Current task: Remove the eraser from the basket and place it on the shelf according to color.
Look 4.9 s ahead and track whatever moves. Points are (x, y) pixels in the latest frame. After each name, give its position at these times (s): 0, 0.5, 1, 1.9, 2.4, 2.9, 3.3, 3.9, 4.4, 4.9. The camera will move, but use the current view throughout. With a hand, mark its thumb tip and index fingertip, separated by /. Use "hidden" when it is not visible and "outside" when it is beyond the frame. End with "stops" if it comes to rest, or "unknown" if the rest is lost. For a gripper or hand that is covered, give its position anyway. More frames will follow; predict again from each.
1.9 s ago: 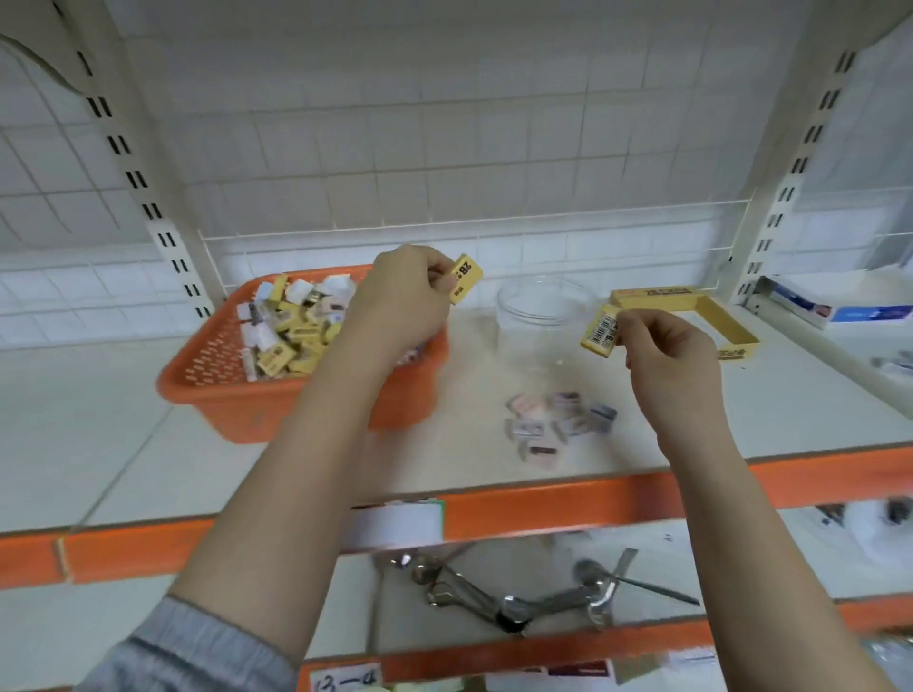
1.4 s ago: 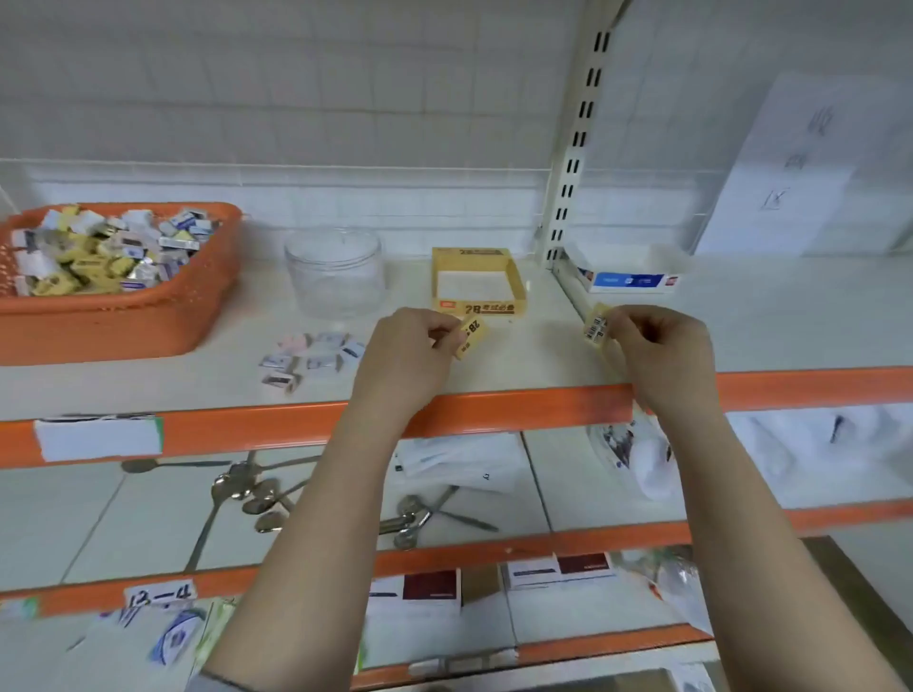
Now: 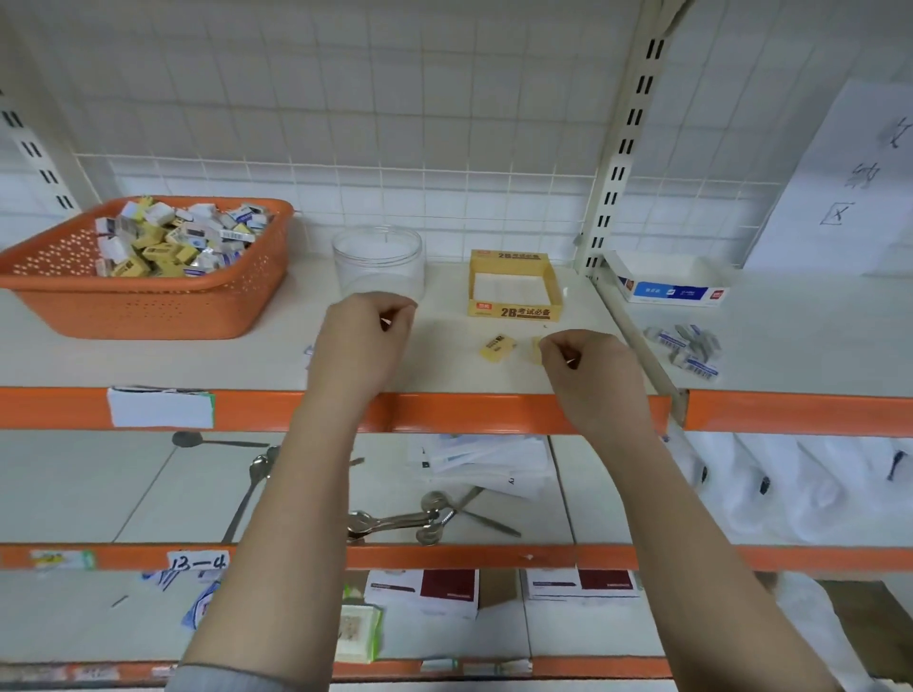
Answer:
blue and white eraser: hidden hidden hidden (246, 212) (256, 227) (264, 238) (283, 260) (477, 312) (746, 328) (742, 352)
blue and white eraser: hidden hidden hidden hidden hidden hidden (192, 218) (369, 292) (564, 342) (636, 309)
left hand: (404, 304)/(416, 305) (132, 217)/(151, 219) (68, 214)/(93, 215) (160, 198)/(179, 204) (241, 270)/(269, 246) (238, 252)/(264, 224) (210, 199)/(225, 215) (399, 286)/(386, 298) (559, 335)/(564, 337) (632, 303)/(633, 298)
right hand: (551, 341)/(539, 358) (307, 267)/(300, 271) (243, 238)/(251, 232) (263, 193)/(266, 216) (284, 213)/(276, 219) (298, 227)/(283, 232) (318, 256)/(307, 251) (501, 316)/(496, 303) (758, 334)/(760, 330) (754, 349)/(756, 355)

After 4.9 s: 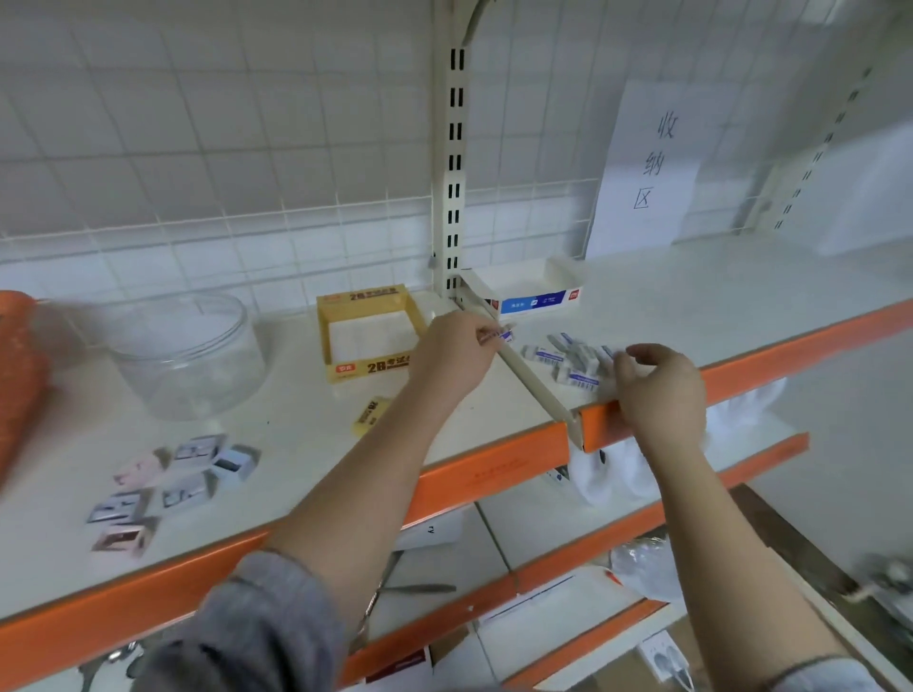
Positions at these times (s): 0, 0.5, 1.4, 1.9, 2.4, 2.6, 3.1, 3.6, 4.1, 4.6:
blue and white eraser: (505, 334) (532, 335) hidden hidden hidden hidden hidden hidden hidden hidden
small white eraser: hidden hidden hidden hidden hidden hidden outside outside (62, 464) (150, 537)
left hand: (499, 331)/(498, 322) (524, 329)/(520, 319) outside outside outside outside outside outside outside outside/(8, 526)
right hand: (620, 350)/(621, 352) (607, 403)/(590, 407) outside outside outside outside outside outside (88, 475)/(131, 444) (188, 528)/(191, 499)

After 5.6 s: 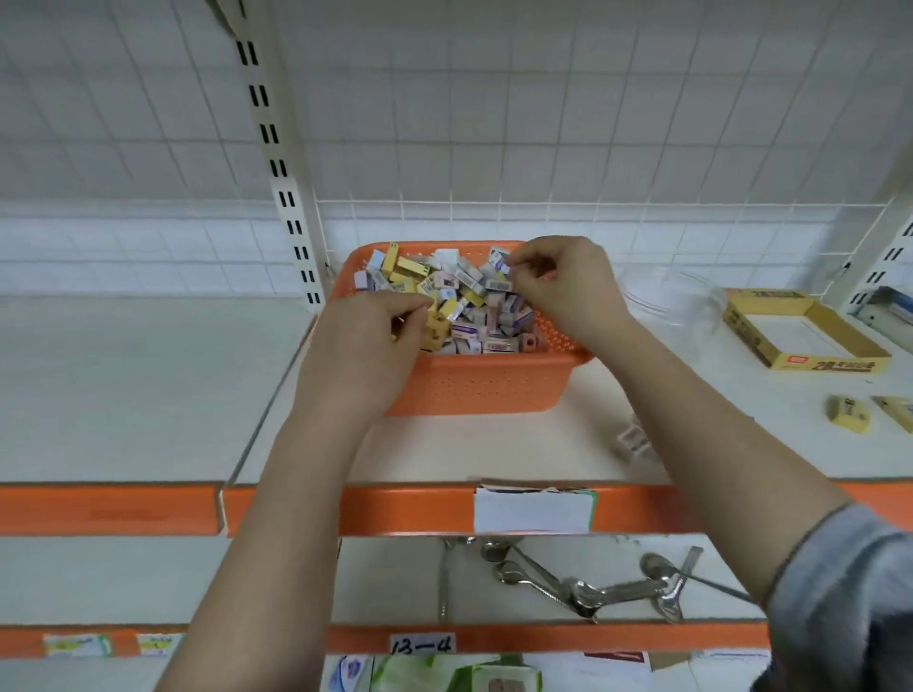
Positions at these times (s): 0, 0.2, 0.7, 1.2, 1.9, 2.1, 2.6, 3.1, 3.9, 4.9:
blue and white eraser: hidden hidden hidden (538, 250) (633, 334) (649, 336) (777, 365) outside outside outside
blue and white eraser: hidden hidden hidden hidden hidden hidden (641, 301) outside outside outside
left hand: (419, 305)/(435, 294) (390, 297)/(404, 286) (393, 302)/(405, 292) (444, 281)/(442, 301) (499, 299)/(491, 306) (489, 289)/(479, 296) (625, 280)/(630, 283) outside outside outside
right hand: (522, 267)/(505, 263) (485, 266)/(479, 261) (483, 281)/(486, 263) (561, 251)/(544, 252) (658, 344)/(649, 327) (676, 347)/(667, 332) (802, 379)/(797, 362) outside outside outside

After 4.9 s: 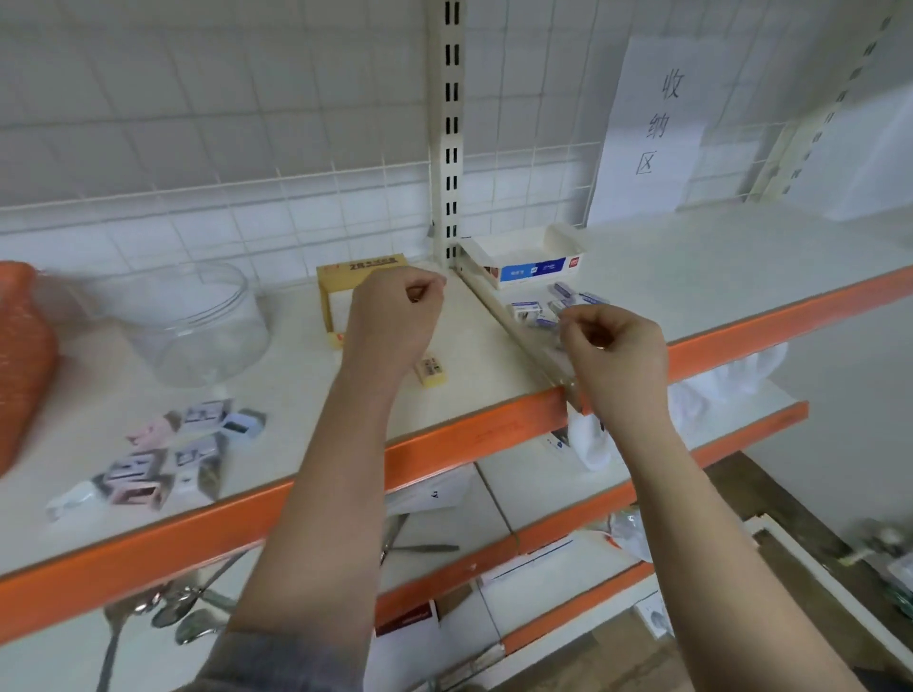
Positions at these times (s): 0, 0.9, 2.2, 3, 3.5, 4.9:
blue and white eraser: hidden hidden outside outside outside (587, 302)
yellow 2B eraser: hidden hidden outside outside outside (424, 370)
left hand: (435, 277)/(450, 279) outside outside outside outside (441, 374)/(435, 343)
right hand: (573, 326)/(552, 317) outside outside outside (58, 371)/(40, 364) (602, 296)/(592, 299)

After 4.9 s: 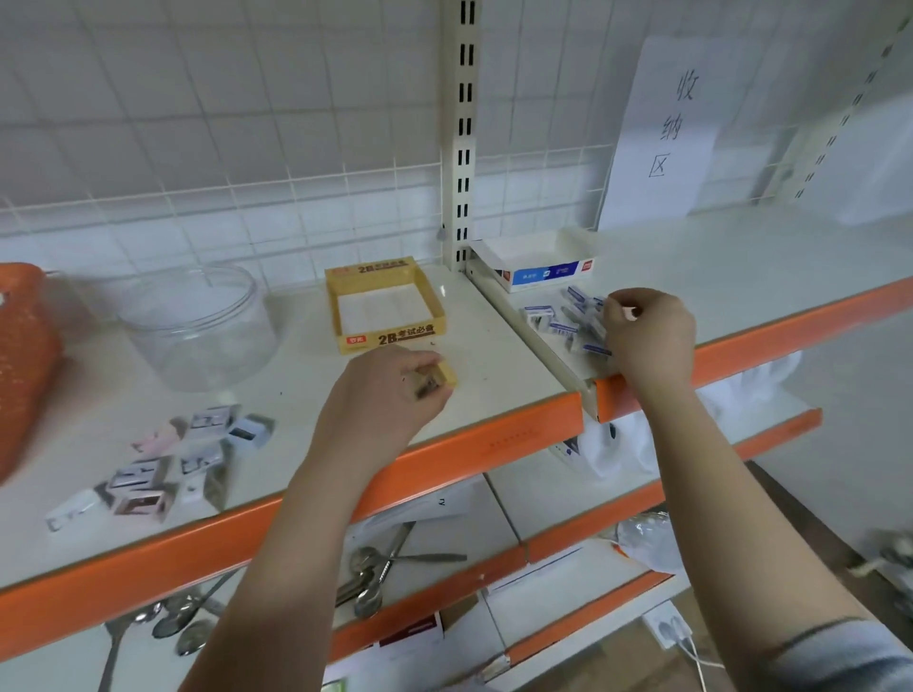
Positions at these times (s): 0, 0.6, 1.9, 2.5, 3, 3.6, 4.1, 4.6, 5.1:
yellow 2B eraser: (435, 377) (412, 406) stops
yellow 2B eraser: hidden hidden hidden hidden outside outside (221, 367) (408, 362) (409, 363)
yellow 2B eraser: hidden hidden hidden hidden hidden outside outside (246, 443) (355, 441)
left hand: (453, 381)/(446, 348) (384, 395)/(389, 376) outside outside outside outside outside/(10, 378) (274, 439)/(279, 411) (365, 441)/(375, 400)
right hand: (617, 301)/(606, 304) (494, 402)/(481, 390) outside outside outside outside (218, 380)/(197, 377) (401, 361)/(415, 347) (445, 354)/(436, 357)

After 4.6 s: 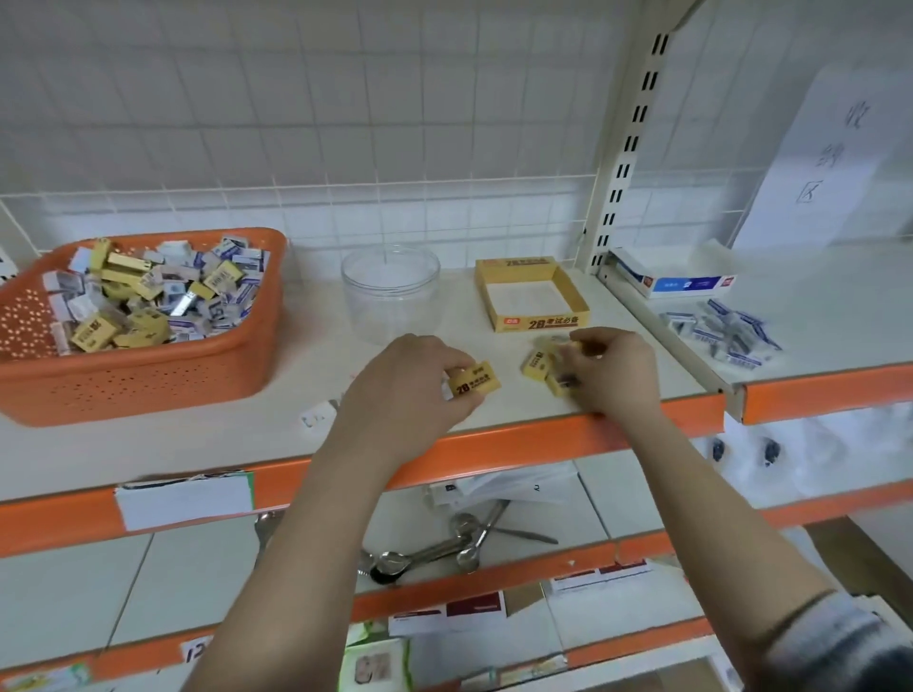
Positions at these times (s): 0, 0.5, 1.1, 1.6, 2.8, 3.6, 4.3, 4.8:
yellow 2B eraser: (474, 380) (529, 400) (479, 394) (429, 388) (429, 388) (429, 388) hidden hidden
blue and white eraser: hidden hidden hidden hidden (187, 258) (229, 283) (714, 362) (812, 333)
yellow 2B eraser: hidden hidden hidden hidden hidden (146, 266) (566, 367) (610, 370)
left hand: (484, 383)/(481, 363) (531, 402)/(538, 371) (357, 320)/(371, 307) (15, 296)/(45, 284) (134, 321)/(174, 300) (142, 275)/(163, 240) (576, 377)/(574, 336) (625, 375)/(619, 344)
right hand: (563, 341)/(571, 332) (610, 339)/(601, 340) (478, 326)/(469, 323) (187, 272)/(187, 265) (204, 273)/(205, 272) (256, 298)/(243, 298) (709, 374)/(714, 365) (810, 328)/(815, 330)

